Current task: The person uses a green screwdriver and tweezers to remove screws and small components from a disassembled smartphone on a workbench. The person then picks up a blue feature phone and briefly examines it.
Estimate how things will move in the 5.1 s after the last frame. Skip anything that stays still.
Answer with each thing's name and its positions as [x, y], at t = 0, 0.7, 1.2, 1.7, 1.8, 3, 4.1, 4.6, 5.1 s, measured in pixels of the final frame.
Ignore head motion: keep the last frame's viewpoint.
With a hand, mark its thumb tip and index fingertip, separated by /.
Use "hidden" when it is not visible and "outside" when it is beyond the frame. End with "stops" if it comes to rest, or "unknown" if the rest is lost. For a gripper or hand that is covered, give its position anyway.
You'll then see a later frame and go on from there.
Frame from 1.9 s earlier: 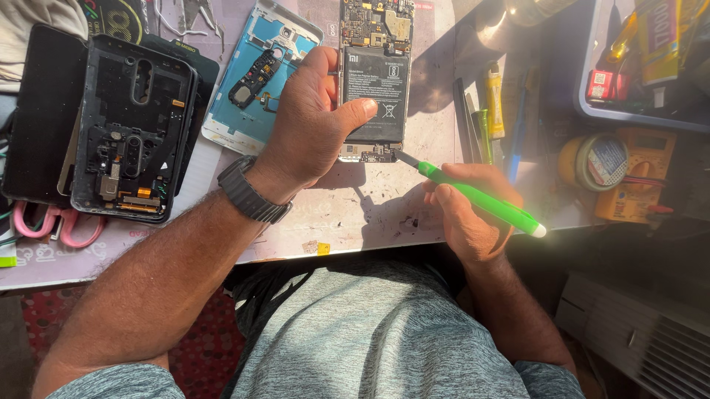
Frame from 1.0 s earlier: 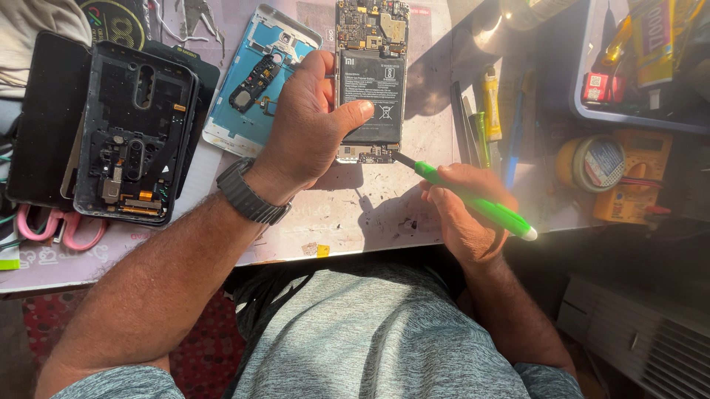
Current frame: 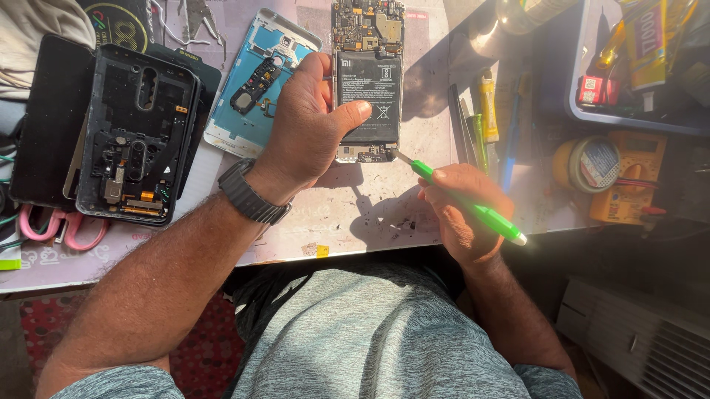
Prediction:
opened smartphone with exposed battery and circuit board: [367, 81] [369, 82] [374, 84] [374, 84] [372, 84] [376, 98] [377, 113] stops
green utility knife: [460, 198] [467, 199] [468, 194] [467, 191] [466, 191] [485, 195] [427, 145] stops
translucent green screwdriver: [476, 135] [476, 135] [476, 135] [476, 135] [476, 135] [476, 135] [476, 135] [480, 134] [491, 142]
left hand: [364, 105]/[356, 75] [366, 107]/[357, 76] [368, 110]/[361, 77] [370, 115]/[362, 78] [369, 114]/[362, 77] [372, 119]/[357, 86] [378, 140]/[357, 86] [361, 150]/[359, 98] [357, 145]/[355, 97]
right hand: [432, 191]/[436, 175] [440, 191]/[446, 173] [442, 189]/[448, 170] [442, 185]/[448, 168] [445, 188]/[449, 170] [469, 191]/[479, 171] [483, 154]/[493, 130] [488, 150]/[486, 131] [489, 163]/[493, 148]

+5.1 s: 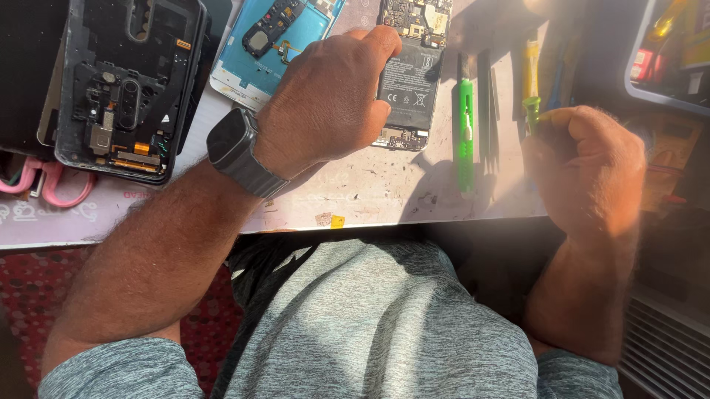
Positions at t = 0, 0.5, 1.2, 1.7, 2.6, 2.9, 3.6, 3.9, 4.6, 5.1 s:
translucent green screwdriver: [532, 117] [512, 129] [460, 154] [455, 149] [423, 170] [420, 162] [422, 163] [420, 156] [418, 149] [425, 153]
left hand: [381, 107]/[386, 49] [379, 110]/[383, 62] [379, 112]/[385, 65] [381, 113]/[388, 63] [379, 112]/[382, 63] [375, 108]/[380, 63] [378, 112]/[383, 57] stops
right hand: [524, 140]/[531, 124] [511, 122]/[521, 115] [453, 148]/[511, 134] [449, 146]/[503, 136] [419, 162]/[448, 158] [415, 159]/[443, 151] [405, 185]/[428, 162] [417, 158]/[428, 147] [432, 154]/[436, 150] [423, 161]/[437, 150]

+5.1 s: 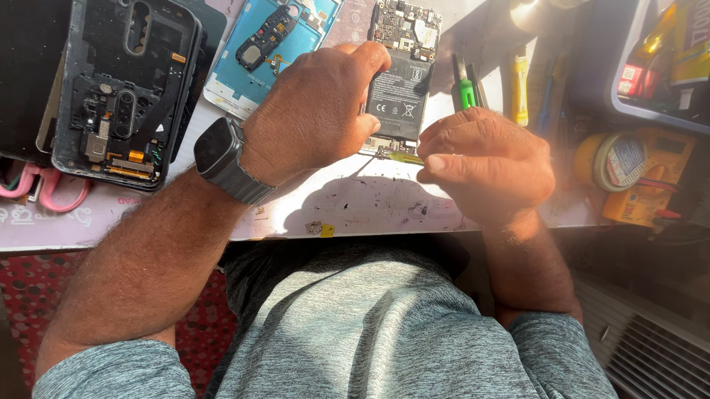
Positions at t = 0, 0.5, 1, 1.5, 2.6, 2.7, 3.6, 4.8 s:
left hand: [373, 122]/[380, 67] [371, 122]/[379, 67] [372, 122]/[380, 66] [372, 121]/[378, 65] [370, 121]/[378, 68] [370, 122]/[378, 67] [365, 122]/[372, 67] [363, 119]/[368, 75]
right hand: [413, 169]/[426, 158] [411, 166]/[427, 154] [416, 167]/[425, 158] [406, 173]/[420, 160] [415, 159]/[419, 151] [415, 168]/[417, 165] [403, 169]/[412, 162] [412, 154]/[422, 139]

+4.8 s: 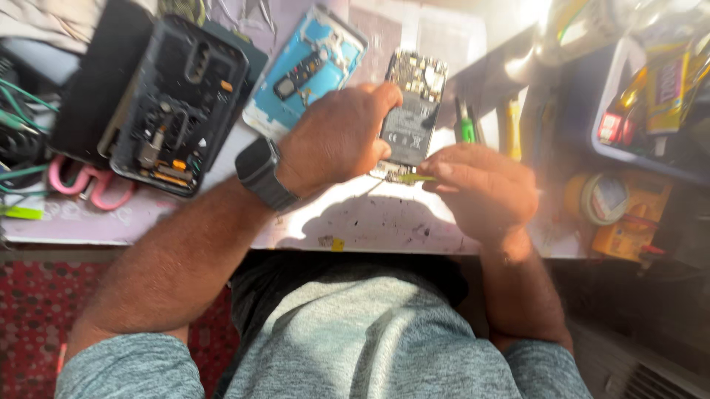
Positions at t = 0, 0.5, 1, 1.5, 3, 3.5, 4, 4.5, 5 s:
opened smartphone with exposed battery and circuit board: [409, 117] [421, 109] [419, 107] [419, 106] [423, 127] [423, 127] [423, 127] [431, 112] [434, 98]
translucent green screwdriver: [422, 178] [421, 170] [429, 164] [433, 161] [489, 146] [488, 147] [489, 148] [483, 193] [460, 208]
left hand: [380, 146]/[387, 108] [398, 140]/[397, 91] [396, 141]/[401, 103] [394, 138]/[398, 105] [320, 173]/[320, 180] [336, 124]/[339, 113] [402, 137]/[409, 117] [403, 150]/[412, 127] [407, 155]/[416, 139]
right hand: [424, 176]/[433, 163] [414, 177]/[429, 161] [424, 169]/[439, 150] [433, 155]/[450, 131] [496, 134]/[538, 124] [497, 138]/[532, 130] [497, 138]/[542, 119] [507, 193]/[539, 181] [439, 203]/[461, 192]

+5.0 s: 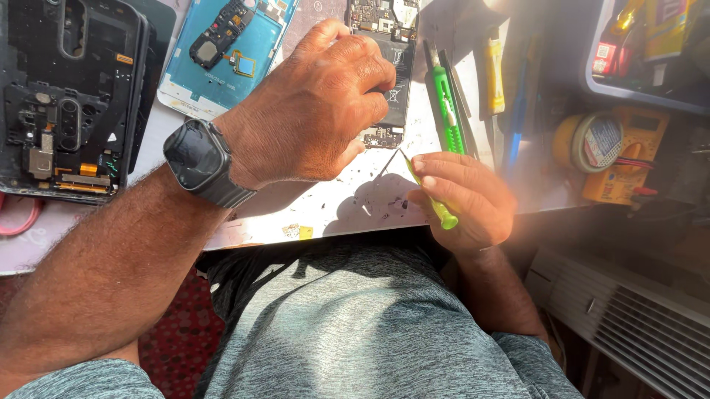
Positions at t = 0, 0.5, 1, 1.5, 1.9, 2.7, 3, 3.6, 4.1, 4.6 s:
translucent green screwdriver: [429, 193] [443, 197] [450, 169] [452, 163] [449, 164] [451, 176] [413, 192] [406, 194] [396, 191] [458, 194]
right hand: [406, 188]/[429, 176] [427, 197]/[449, 179] [437, 166]/[455, 152] [443, 160]/[460, 146] [442, 160]/[459, 147] [441, 173]/[459, 159] [399, 191]/[423, 179] [389, 197]/[413, 184] [388, 205]/[401, 197] [448, 189]/[497, 170]

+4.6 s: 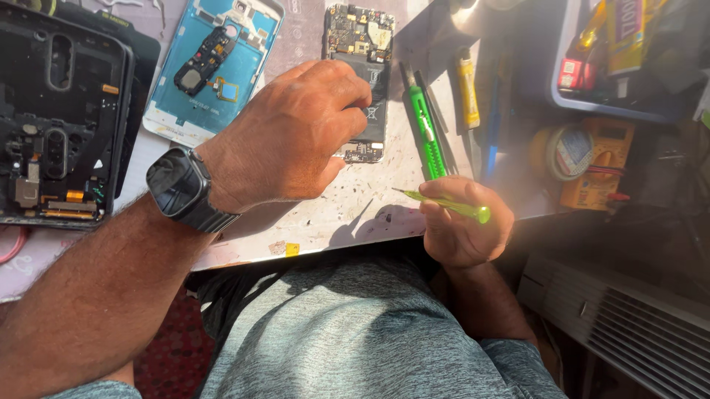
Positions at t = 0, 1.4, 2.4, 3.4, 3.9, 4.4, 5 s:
opened smartphone with exposed battery and circuit board: [357, 83] [365, 81] [364, 83] [368, 79] [368, 73] [369, 73] [369, 80]
translucent green screwdriver: [443, 204] [461, 111] stops
left hand: [337, 149]/[354, 127] [334, 134]/[360, 122] [330, 129]/[353, 125] [343, 136]/[358, 130] [357, 154]/[358, 143] [363, 145]/[366, 134] [365, 142]/[369, 131]
right hand: [433, 199]/[478, 180] [434, 156]/[445, 136] [424, 149]/[435, 135] [462, 151]/[468, 140] [460, 148]/[471, 127] [430, 152]/[443, 140] [434, 137]/[451, 128]

